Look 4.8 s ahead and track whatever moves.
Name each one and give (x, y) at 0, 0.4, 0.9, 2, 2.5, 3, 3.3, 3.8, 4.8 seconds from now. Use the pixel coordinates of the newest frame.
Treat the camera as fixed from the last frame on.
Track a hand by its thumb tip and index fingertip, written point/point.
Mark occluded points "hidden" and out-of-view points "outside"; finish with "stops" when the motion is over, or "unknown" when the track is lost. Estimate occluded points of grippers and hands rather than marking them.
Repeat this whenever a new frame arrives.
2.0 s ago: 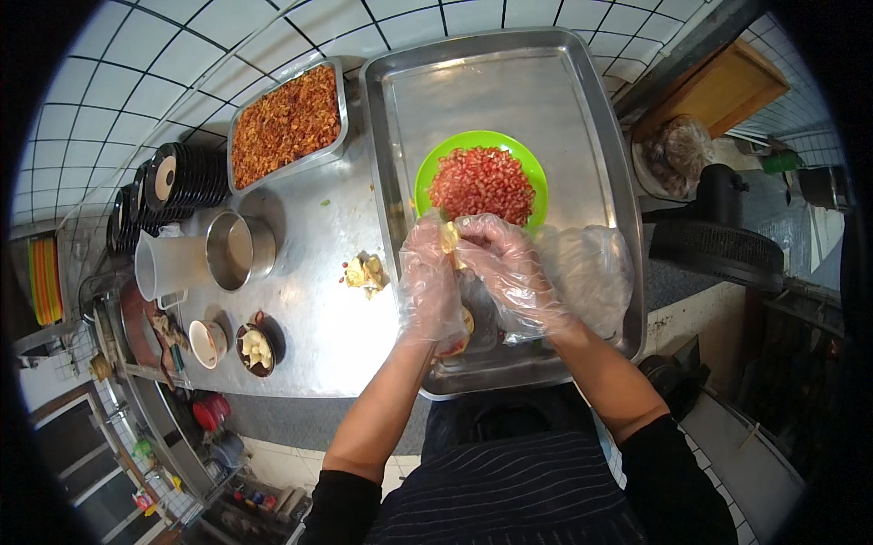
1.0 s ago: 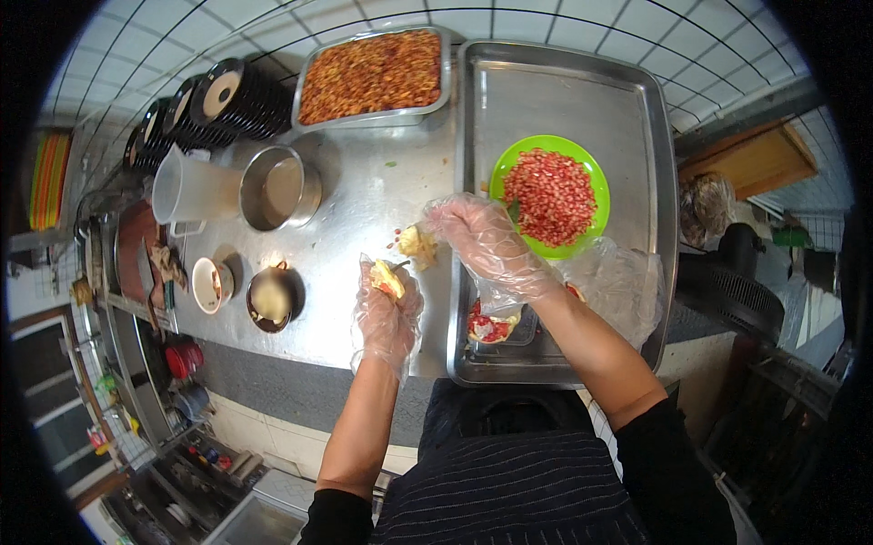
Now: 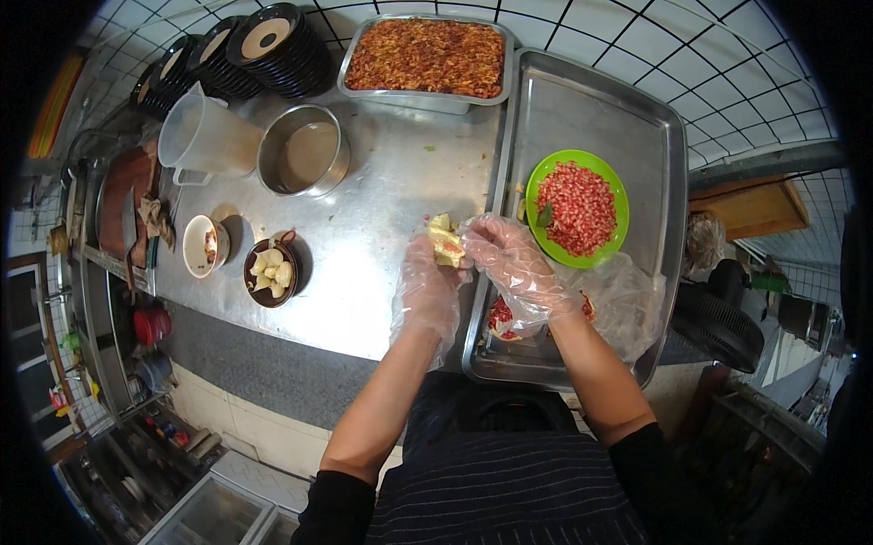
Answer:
pale yellow pomegranate rind piece: (447, 248) (456, 257) (473, 270) (418, 259) (424, 231) (470, 215) (537, 198) (589, 200) (559, 204)
left hand: (421, 230)/(445, 227) (445, 245)/(456, 239) (463, 256)/(470, 255) (416, 230)/(428, 250) (422, 229)/(419, 237) (463, 202)/(462, 213) (532, 197)/(524, 197) (581, 199)/(567, 198) (557, 196)/(546, 191)
right hand: (463, 246)/(461, 236) (467, 267)/(467, 265) (489, 275)/(484, 278) (461, 249)/(462, 238) (425, 249)/(434, 234) (484, 220)/(473, 219) (544, 211)/(537, 202) (592, 216)/(582, 204) (598, 200)/(584, 194)

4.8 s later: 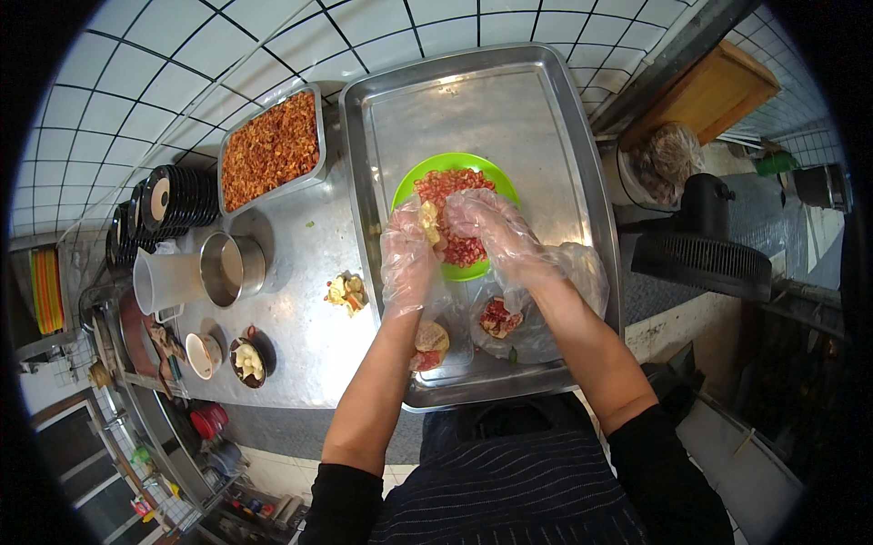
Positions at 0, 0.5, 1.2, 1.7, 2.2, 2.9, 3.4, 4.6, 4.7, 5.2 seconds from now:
pale yellow pomegranate rind piece: (430, 223) (431, 223) (337, 283) (338, 292) (338, 292) (338, 292) (338, 292) hidden hidden hidden
small red pomegranate chunk: (499, 317) (499, 317) (499, 317) (499, 317) (501, 316) (504, 320) (503, 324) (357, 401) (327, 422) (264, 484)
clear plastic bag: (570, 282) (570, 282) (570, 282) (570, 282) (561, 286) (562, 285) (544, 287) stops
left hand: (425, 217)/(420, 214) (412, 219)/(421, 215) (333, 279)/(328, 278) (337, 296)/(317, 284) (501, 346)/(485, 315) (493, 323)/(494, 315) (478, 323)/(493, 309) (320, 409)/(348, 382) (291, 429)/(318, 405) (252, 490)/(257, 481)
right hand: (461, 204)/(450, 202) (434, 229)/(437, 210) (455, 232)/(453, 231) (474, 232)/(473, 224) (524, 308)/(521, 297) (525, 319)/(517, 309) (532, 320)/(521, 308) (370, 391)/(359, 383) (338, 411)/(330, 401) (260, 476)/(262, 473)

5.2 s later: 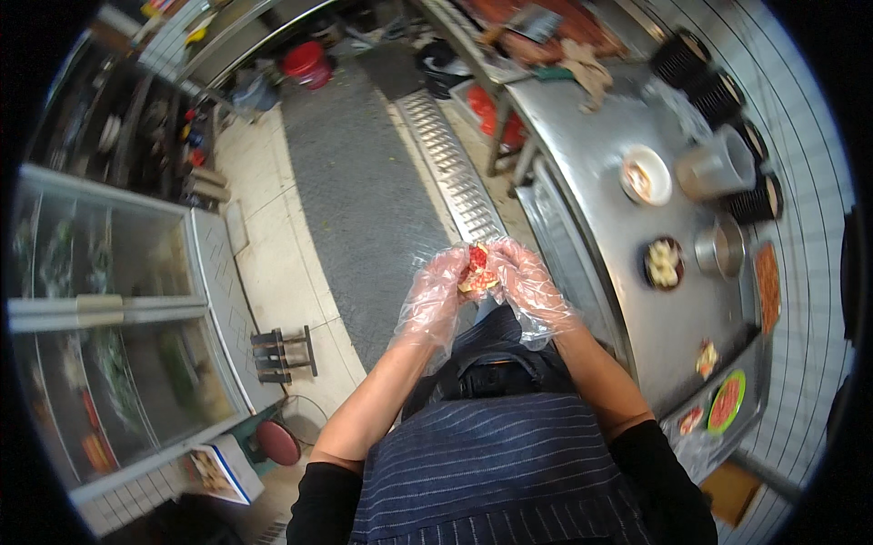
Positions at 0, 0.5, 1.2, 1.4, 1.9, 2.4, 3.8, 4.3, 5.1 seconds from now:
small red pomegranate chunk: (477, 271) (344, 149) (226, 96) (226, 87) (234, 55) (239, 41) (308, 35) (354, 144) (586, 424)
left hand: (460, 250)/(474, 254) (324, 138)/(347, 149) (219, 96)/(231, 102) (217, 84)/(227, 90) (226, 56)/(235, 60) (234, 40)/(240, 45) (313, 25)/(324, 35) (370, 137)/(382, 149) (605, 429)/(594, 426)
right hand: (491, 261)/(482, 257) (353, 139)/(348, 142) (227, 86)/(229, 91) (230, 82)/(231, 85) (236, 50)/(239, 53) (242, 38)/(243, 42) (311, 29)/(314, 33) (368, 151)/(385, 154) (601, 441)/(600, 432)

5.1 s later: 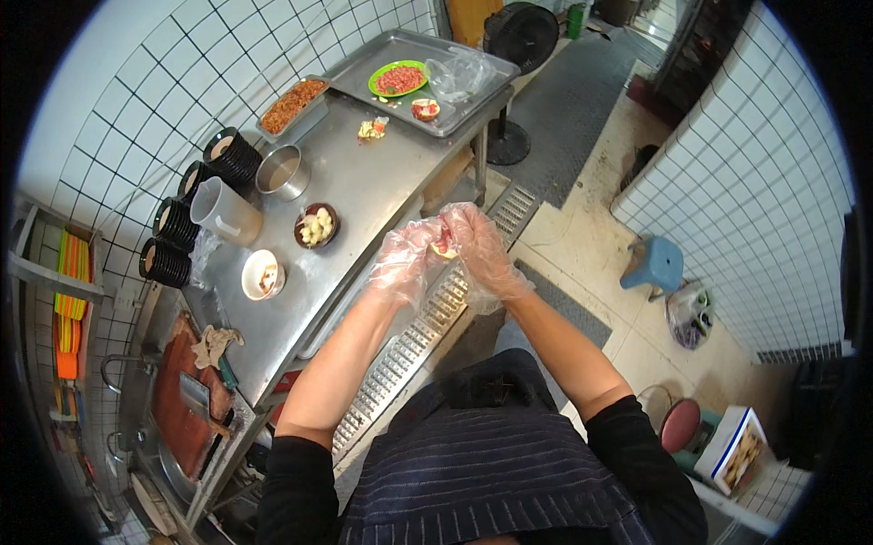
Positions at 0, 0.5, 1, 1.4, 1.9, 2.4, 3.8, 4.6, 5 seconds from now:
small red pomegranate chunk: (445, 243) (488, 138) (473, 121) (463, 110) (454, 101) (449, 103) (461, 89) (402, 73) (388, 81)
left hand: (436, 225)/(444, 234) (476, 126)/(484, 134) (461, 104)/(459, 109) (453, 93)/(457, 99) (447, 99)/(446, 106) (435, 106)/(440, 109) (436, 95)/(432, 101) (403, 69)/(393, 75) (392, 78)/(383, 82)
right hand: (452, 217)/(450, 219) (493, 118)/(486, 122) (464, 98)/(462, 102) (459, 91)/(454, 94) (450, 91)/(445, 100) (447, 91)/(439, 102) (456, 93)/(451, 94) (397, 66)/(395, 77) (394, 77)/(392, 81)

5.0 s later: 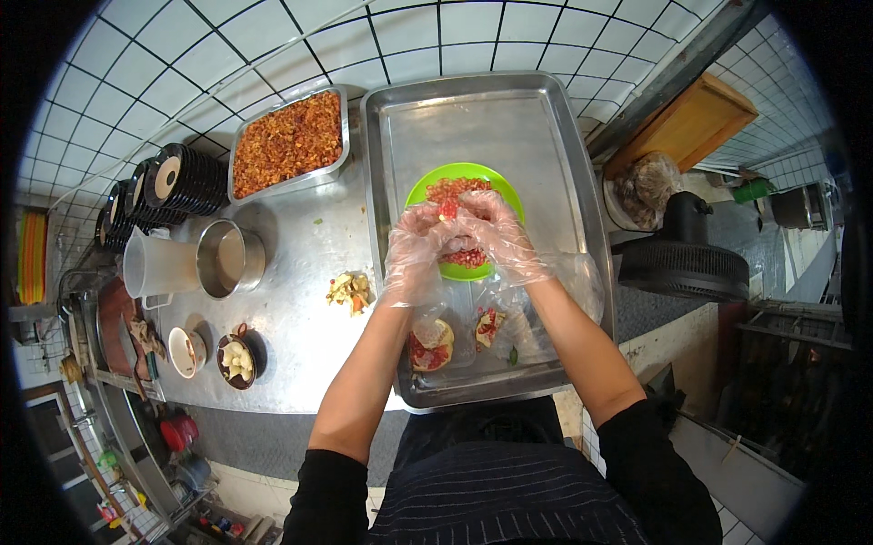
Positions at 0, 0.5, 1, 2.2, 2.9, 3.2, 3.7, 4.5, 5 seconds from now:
small red pomegranate chunk: (449, 211) (455, 217) (450, 226) (450, 234) (440, 238) (433, 242) (428, 249) (420, 254) (417, 253)
left hand: (452, 222)/(438, 210) (461, 232)/(442, 214) (454, 239)/(439, 220) (444, 244)/(436, 222) (439, 247)/(425, 228) (434, 250)/(418, 233) (428, 259)/(416, 241) (423, 262)/(410, 249) (421, 260)/(407, 247)
right hand: (463, 211)/(461, 205) (475, 216)/(471, 214) (473, 222)/(469, 223) (346, 269)/(350, 261) (502, 158)/(470, 170) (495, 198)/(486, 189) (494, 220)/(486, 209) (451, 227)/(444, 203) (463, 206)/(461, 202)

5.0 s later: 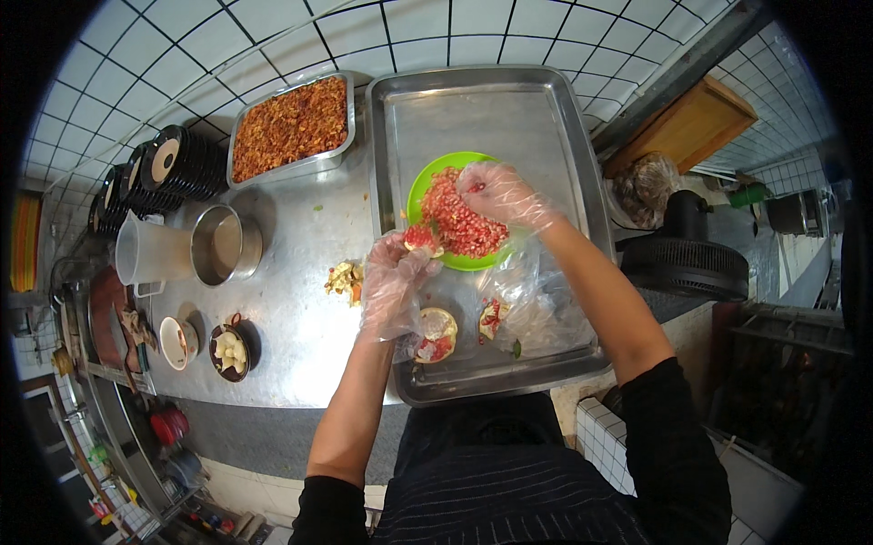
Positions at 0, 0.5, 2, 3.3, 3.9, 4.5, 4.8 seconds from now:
small red pomegranate chunk: (421, 241) (427, 238) (444, 236) (462, 210) (457, 223) (456, 230) (451, 222)
handful of pomegranate seeds: (476, 187) (498, 196) hidden hidden hidden hidden hidden
left hand: (426, 249)/(411, 235) (428, 247)/(417, 235) (443, 246)/(428, 230) (458, 227)/(450, 198) (469, 232)/(456, 220) (460, 237)/(443, 224) (461, 235)/(445, 218)
right hand: (467, 196)/(465, 193) (508, 170)/(494, 176) unknown

